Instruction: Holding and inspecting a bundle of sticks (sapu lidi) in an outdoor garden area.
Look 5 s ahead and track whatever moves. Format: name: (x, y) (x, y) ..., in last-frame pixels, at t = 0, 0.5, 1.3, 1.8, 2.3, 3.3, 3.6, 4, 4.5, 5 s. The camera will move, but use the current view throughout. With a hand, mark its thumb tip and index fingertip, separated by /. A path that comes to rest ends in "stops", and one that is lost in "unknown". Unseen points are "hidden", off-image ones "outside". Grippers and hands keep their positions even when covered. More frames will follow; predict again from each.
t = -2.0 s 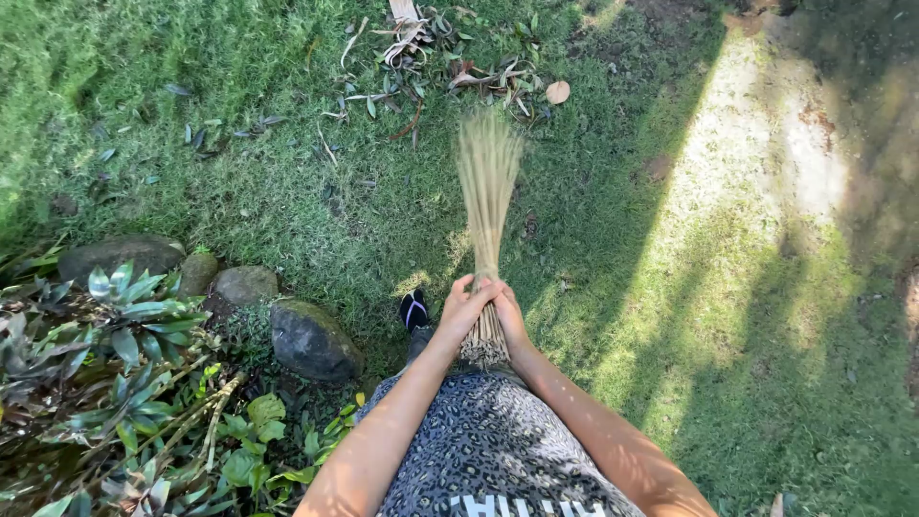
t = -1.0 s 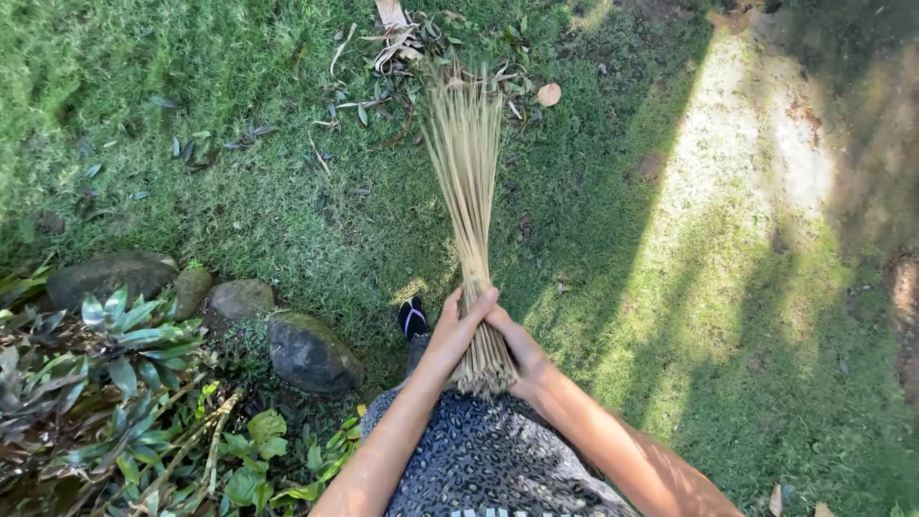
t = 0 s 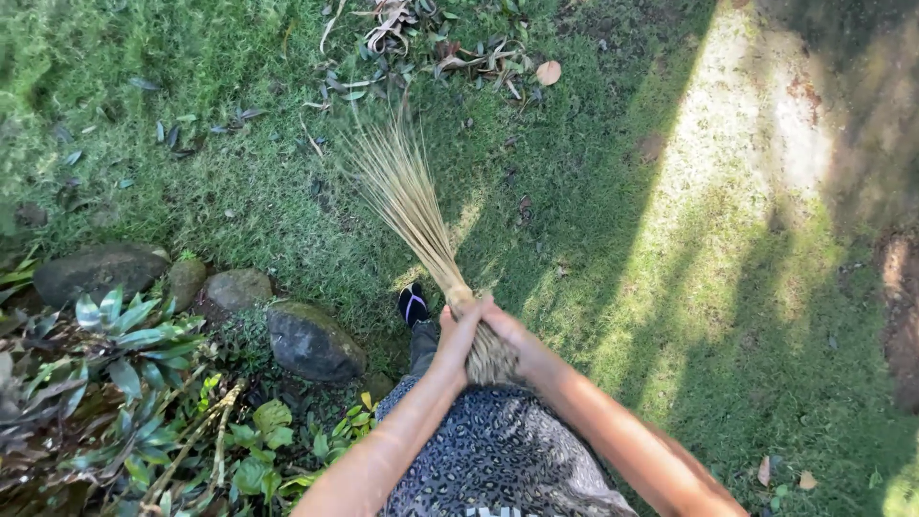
bundle of sticks (sapu lidi broom): (435, 256) (467, 249) (424, 265) (422, 227) (427, 258) (483, 243) (495, 262) (515, 259) (498, 279) (560, 278)
left hand: (485, 297)/(468, 302) (507, 315)/(479, 296) (478, 329)/(446, 314) (456, 277)/(440, 266) (473, 303)/(458, 297) (515, 277)/(500, 271) (536, 318)/(504, 299) (538, 301)/(521, 294) (534, 316)/(529, 324) (600, 336)/(580, 330)
right hand: (475, 308)/(460, 306) (485, 310)/(471, 308) (464, 327)/(452, 325) (447, 278)/(442, 281) (471, 312)/(456, 316) (502, 280)/(487, 280) (522, 317)/(506, 323) (530, 309)/(512, 303) (521, 328)/(505, 328) (578, 337)/(554, 332)

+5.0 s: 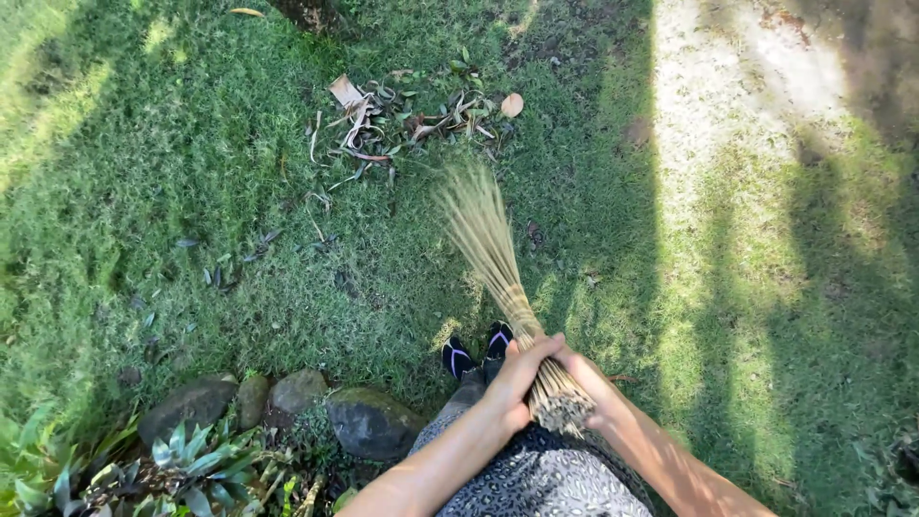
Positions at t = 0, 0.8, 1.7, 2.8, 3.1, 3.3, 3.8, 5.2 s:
bundle of sticks (sapu lidi broom): (508, 294) (509, 288) (501, 295) (519, 274) (501, 307) (505, 299) (516, 315) (488, 282)
left hand: (557, 336)/(542, 336) (556, 333)/(538, 331) (536, 327)/(532, 333) (545, 319)/(517, 312) (535, 336)/(527, 337) (523, 327)/(523, 333) (531, 339)/(535, 353) (498, 302)/(498, 314)
right hand: (551, 342)/(528, 346) (541, 334)/(521, 337) (529, 336)/(521, 339) (530, 320)/(520, 322) (523, 347)/(512, 349) (515, 335)/(507, 336) (518, 343)/(506, 354) (487, 301)/(476, 307)

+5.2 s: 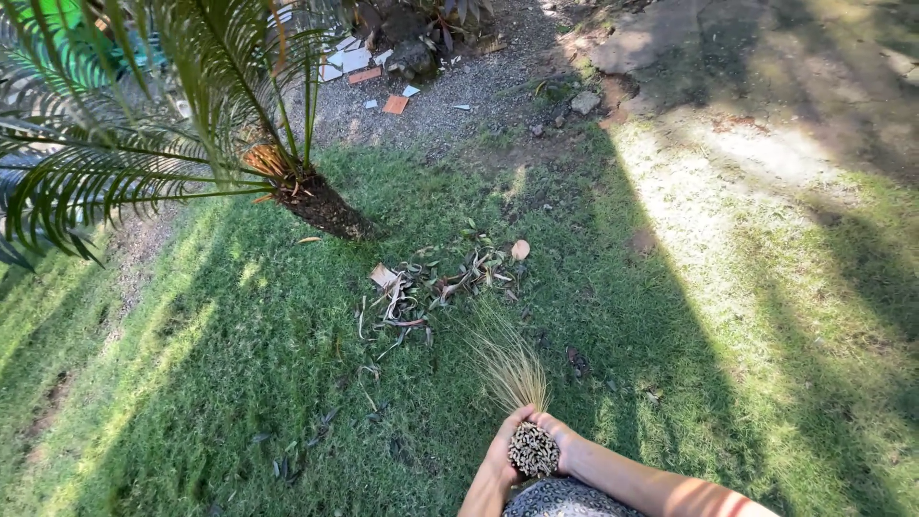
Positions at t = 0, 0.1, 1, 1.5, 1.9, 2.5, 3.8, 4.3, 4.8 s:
bundle of sticks (sapu lidi broom): (521, 395) (523, 396) (520, 389) (529, 394) (545, 385) (552, 383) (544, 391) (553, 391) (556, 384)
left hand: (529, 406)/(532, 416) (532, 405)/(534, 414) (527, 408)/(528, 407) (534, 412)/(542, 416) (536, 406)/(544, 400) (544, 405)/(551, 399) (551, 405)/(555, 406) (548, 406)/(557, 411) (545, 402)/(554, 396)
right hand: (531, 415)/(522, 423) (532, 417)/(527, 423) (530, 417)/(521, 423) (535, 421)/(524, 429) (538, 410)/(525, 421) (546, 413)/(534, 419) (552, 417)/(541, 423) (547, 418)/(535, 425) (552, 409)/(545, 412)

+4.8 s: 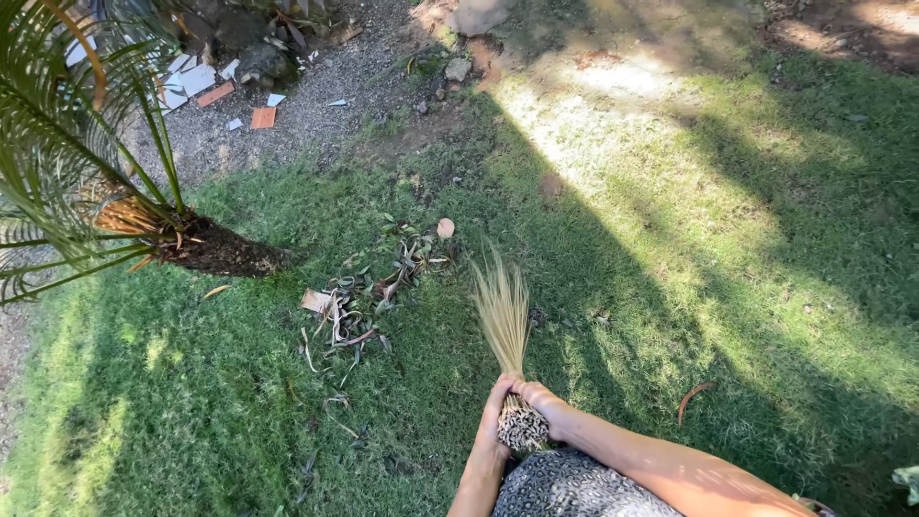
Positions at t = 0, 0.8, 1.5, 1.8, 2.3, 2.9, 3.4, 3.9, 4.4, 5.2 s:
bundle of sticks (sapu lidi broom): (510, 359) (498, 369) (495, 362) (507, 353) (501, 344) (502, 344) (495, 362) (495, 371) (500, 363) (489, 368)

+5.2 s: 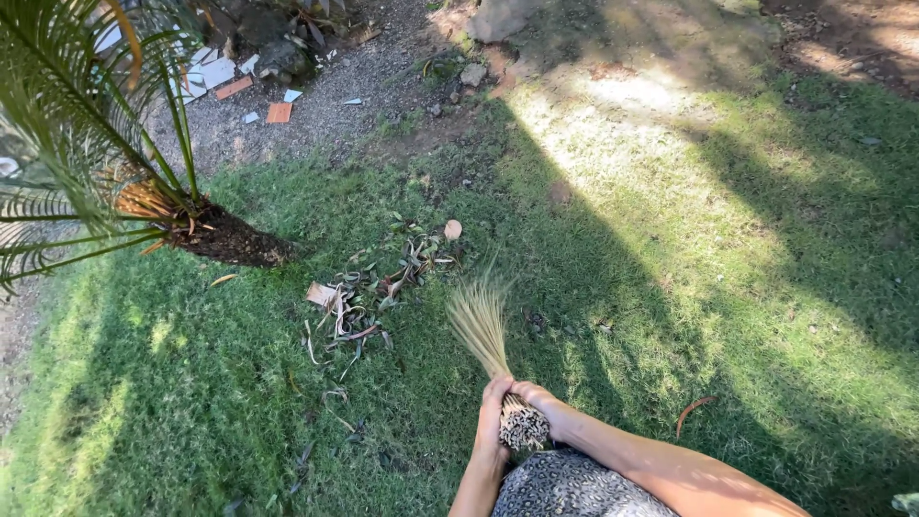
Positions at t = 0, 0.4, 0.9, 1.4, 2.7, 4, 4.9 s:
bundle of sticks (sapu lidi broom): (494, 363) (507, 358) (502, 339) (501, 364) (511, 381) (514, 380) (506, 355)
left hand: (504, 379)/(507, 373) (504, 381)/(511, 379) (501, 373)/(507, 365) (497, 380)/(506, 375) (526, 388)/(542, 402) (522, 394)/(535, 400) (515, 388)/(530, 391)
right hand: (512, 386)/(506, 389) (513, 386)/(505, 396) (515, 372)/(513, 376) (513, 380)/(502, 384) (525, 403)/(516, 414) (524, 408)/(520, 413) (519, 400)/(519, 398)

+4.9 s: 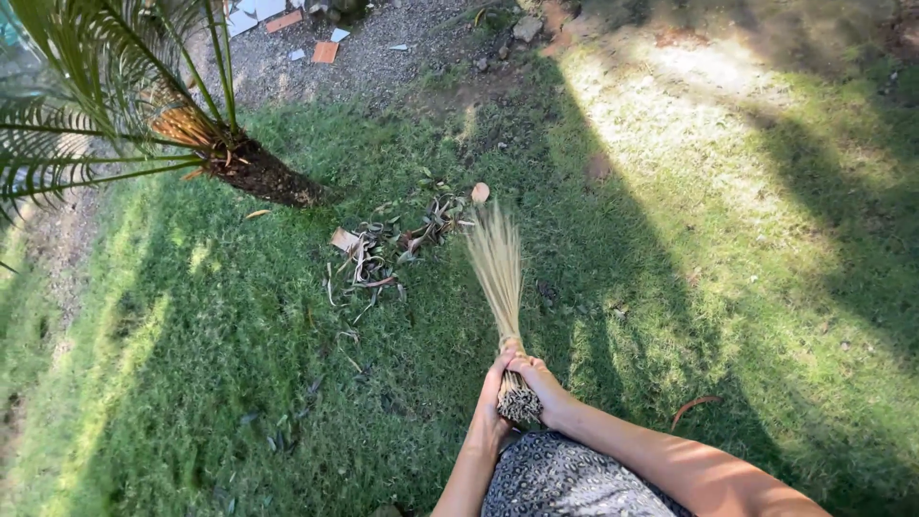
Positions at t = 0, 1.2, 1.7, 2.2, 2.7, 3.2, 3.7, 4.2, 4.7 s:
bundle of sticks (sapu lidi broom): (505, 316) (497, 321) (495, 343) (509, 332) (503, 317) (490, 325) (484, 341) (485, 346) (488, 318)
left hand: (508, 349)/(522, 354) (502, 351)/(517, 353) (507, 355)/(517, 358) (506, 351)/(516, 355) (508, 348)/(518, 349) (505, 353)/(515, 353) (500, 361)/(509, 363) (501, 365)/(510, 369) (494, 361)/(506, 361)
right hand: (510, 361)/(511, 359) (508, 359)/(504, 356) (511, 363)/(506, 368) (510, 364)/(506, 372) (513, 356)/(508, 354) (509, 362)/(505, 362) (505, 368)/(499, 374) (507, 379)/(503, 384) (502, 375)/(502, 368)

